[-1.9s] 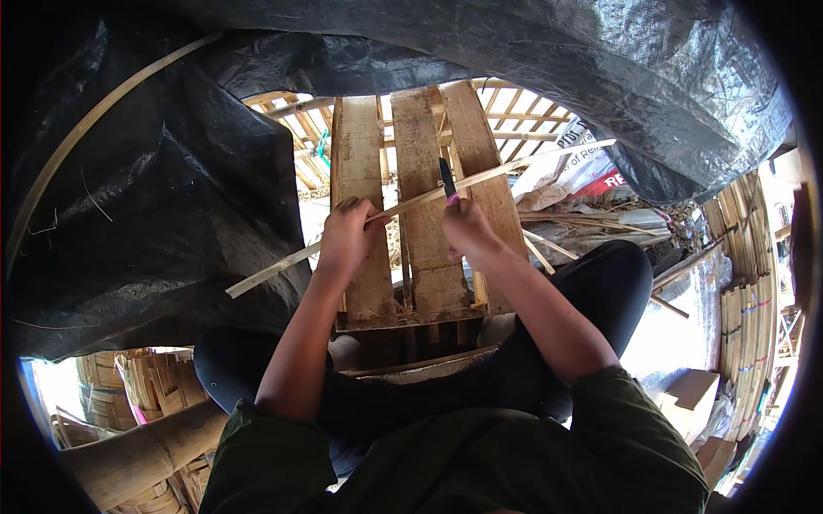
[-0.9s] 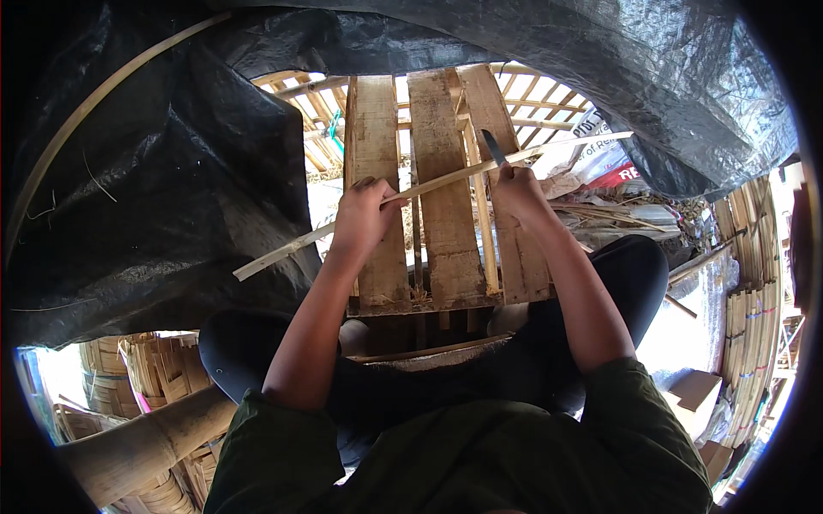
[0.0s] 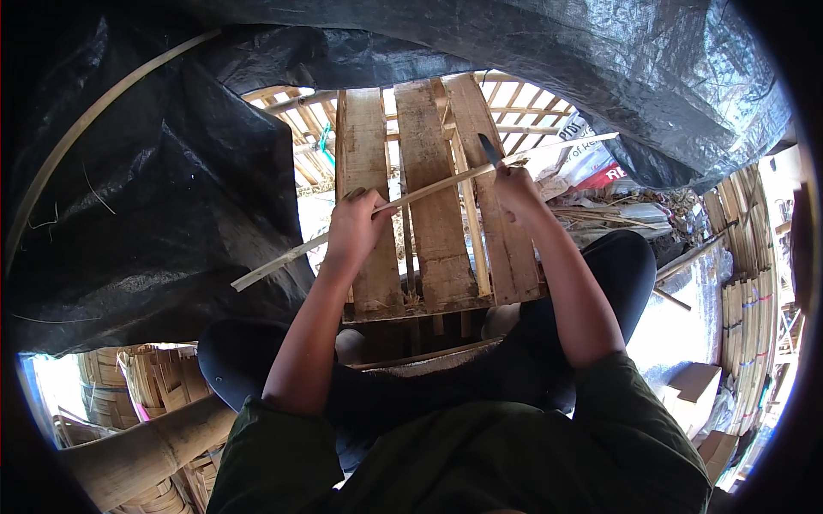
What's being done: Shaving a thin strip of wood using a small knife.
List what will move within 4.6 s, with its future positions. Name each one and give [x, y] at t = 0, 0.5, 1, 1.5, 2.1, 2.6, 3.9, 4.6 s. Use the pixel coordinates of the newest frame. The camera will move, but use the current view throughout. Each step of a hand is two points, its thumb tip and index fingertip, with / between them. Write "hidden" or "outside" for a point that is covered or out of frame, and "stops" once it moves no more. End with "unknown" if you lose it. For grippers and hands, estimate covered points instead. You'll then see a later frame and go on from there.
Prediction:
small knife with pink handle: [496, 162] [489, 163] [485, 164] [484, 166] [442, 178] [463, 172] [482, 163] [463, 167]
right hand: [493, 164]/[493, 186] [487, 166]/[485, 188] [485, 163]/[484, 186] [480, 163]/[481, 188] [452, 176]/[452, 185] [461, 170]/[460, 184] [487, 157]/[485, 181] [471, 169]/[473, 173]

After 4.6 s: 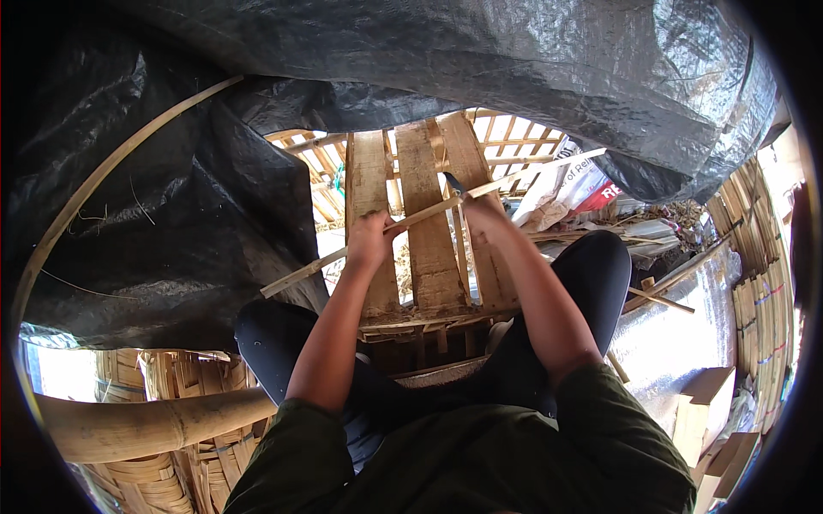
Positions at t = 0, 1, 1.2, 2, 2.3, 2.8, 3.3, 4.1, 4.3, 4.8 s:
thin pale wooden strip: [437, 208] [446, 205] [448, 202] [448, 203] [451, 202] [451, 201] [449, 201] [452, 201] [439, 202] [458, 199]
small knife with pink handle: [462, 194] [450, 203] [485, 187] [453, 200] [480, 190] [488, 189] [503, 182] [484, 190] [465, 192] [482, 196]
right hand: [468, 195]/[472, 200] [461, 203]/[459, 213] [472, 194]/[473, 206] [458, 206]/[459, 209] [478, 190]/[479, 206] [488, 191]/[485, 203] [500, 183]/[495, 201] [485, 199]/[485, 206] [479, 201]/[474, 208] [478, 195]/[476, 202]

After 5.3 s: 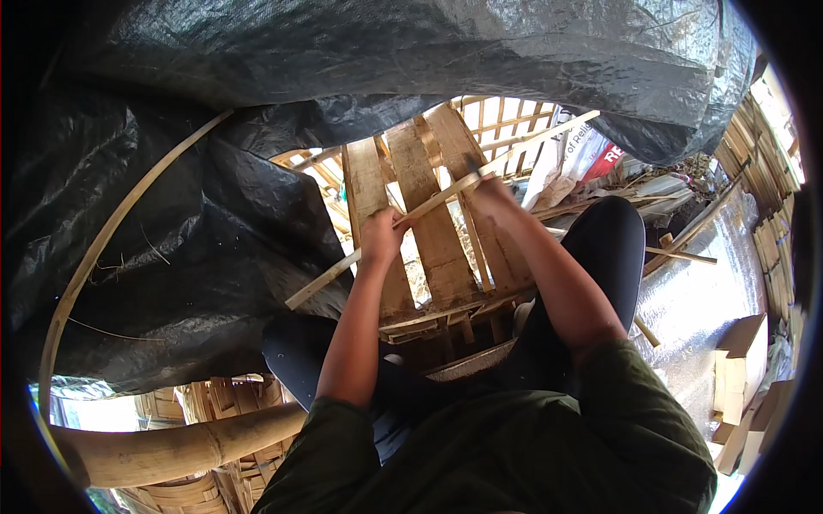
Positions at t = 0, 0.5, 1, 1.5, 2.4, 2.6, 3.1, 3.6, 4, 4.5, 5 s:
small knife with pink handle: [478, 176] [489, 170] [495, 170] [478, 175] [446, 192] [462, 182] [466, 183] [469, 180] [468, 180] [469, 181] [483, 165]
left hand: [423, 219]/[408, 219] [420, 219]/[404, 220] [420, 219]/[403, 219] [420, 217]/[401, 218] [407, 225]/[392, 227] [425, 215]/[412, 215] [421, 216]/[407, 217] stops
right hand: [482, 185]/[481, 193] [475, 180]/[474, 178] [476, 196]/[474, 195] [470, 185]/[468, 201] [447, 186]/[458, 190] [476, 182]/[482, 191] [468, 181]/[476, 190] [465, 185]/[470, 198] [468, 177]/[468, 198] [462, 192]/[460, 202] [466, 180]/[467, 190]

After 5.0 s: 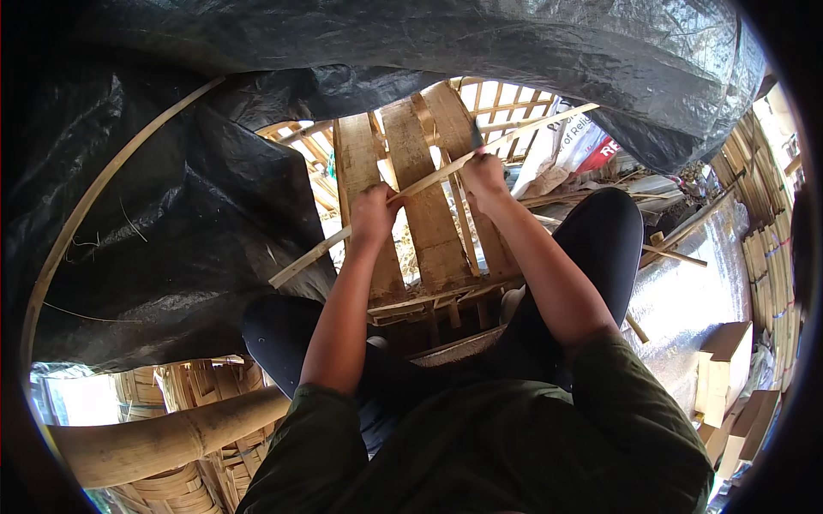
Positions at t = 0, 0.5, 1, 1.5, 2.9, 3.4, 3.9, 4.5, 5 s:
thin pale wooden strip: [435, 176] [434, 178] [435, 178] [438, 176] [445, 173] [448, 174] stops
small knife with pink handle: [478, 148] [448, 168] [430, 182] [437, 161] [469, 133] [456, 157] [466, 147] [504, 144] [480, 150]
left hand: [409, 199]/[394, 200] [408, 200]/[394, 199] [406, 201]/[392, 200] [410, 199]/[395, 198] [412, 200]/[398, 199] [403, 204]/[399, 200] [365, 225]/[358, 223] [388, 219]/[383, 214] [387, 218]/[383, 211]
right hand: [460, 162]/[460, 172] [451, 178]/[448, 183] [435, 180]/[436, 196] [435, 169]/[438, 190] [466, 154]/[477, 154] [464, 175]/[465, 159] [474, 155]/[474, 148] [502, 144]/[516, 155] [481, 145]/[496, 161]

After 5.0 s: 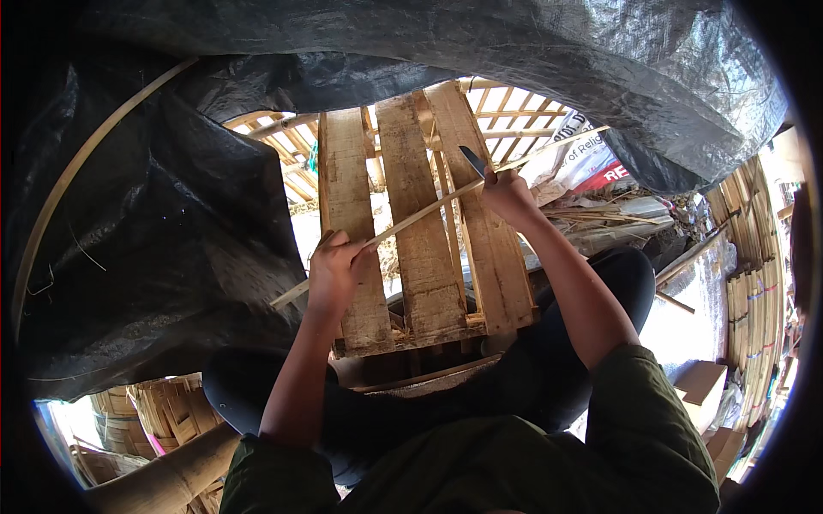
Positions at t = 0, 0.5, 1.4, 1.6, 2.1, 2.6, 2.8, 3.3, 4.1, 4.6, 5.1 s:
small knife with pink handle: [484, 170] [496, 164] [489, 165] [477, 174] [465, 177] [453, 180] [449, 186] [460, 176] [437, 190] [472, 132] [504, 180]
left hand: [372, 248]/[367, 238] [373, 243]/[365, 234] [374, 239]/[368, 235] [377, 236]/[371, 231] stops
right hand: [485, 166]/[498, 184] [488, 169]/[493, 187] [475, 172]/[484, 191] [475, 170]/[488, 178] [469, 174]/[475, 192] [460, 175]/[467, 189] [450, 182]/[462, 192] [457, 174]/[462, 195] [431, 188]/[438, 214] [480, 144]/[480, 170] [512, 187]/[517, 196]

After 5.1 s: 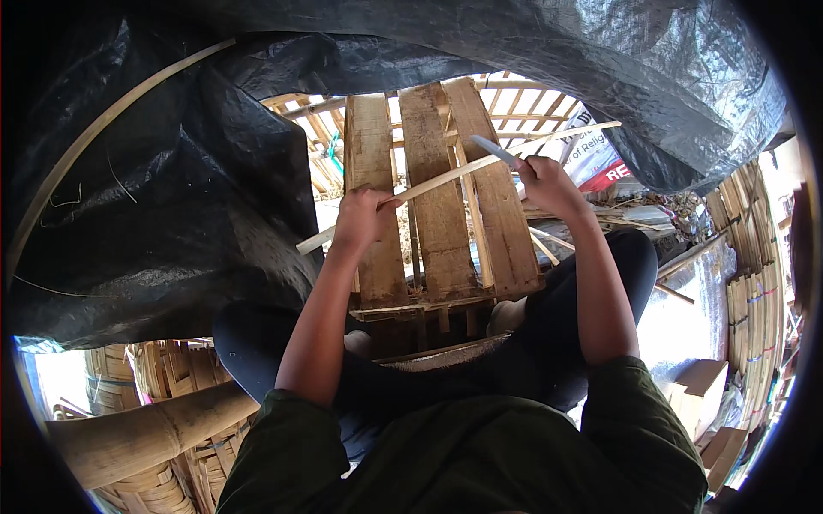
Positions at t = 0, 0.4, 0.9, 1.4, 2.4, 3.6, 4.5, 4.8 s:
small knife with pink handle: [509, 159] [458, 180] [449, 178] [453, 178] [486, 163] [483, 163] [437, 194] [452, 184]
left hand: [398, 202]/[392, 201] [402, 215]/[401, 210] [371, 219]/[364, 215] [366, 237]/[361, 228] [395, 228]/[389, 226] stops
right hand: [516, 164]/[521, 174] [464, 190]/[466, 181] [457, 180]/[449, 175] [455, 178]/[453, 175] [487, 161]/[498, 180] [479, 169]/[482, 189] [448, 188]/[456, 211] [452, 189]/[462, 206]

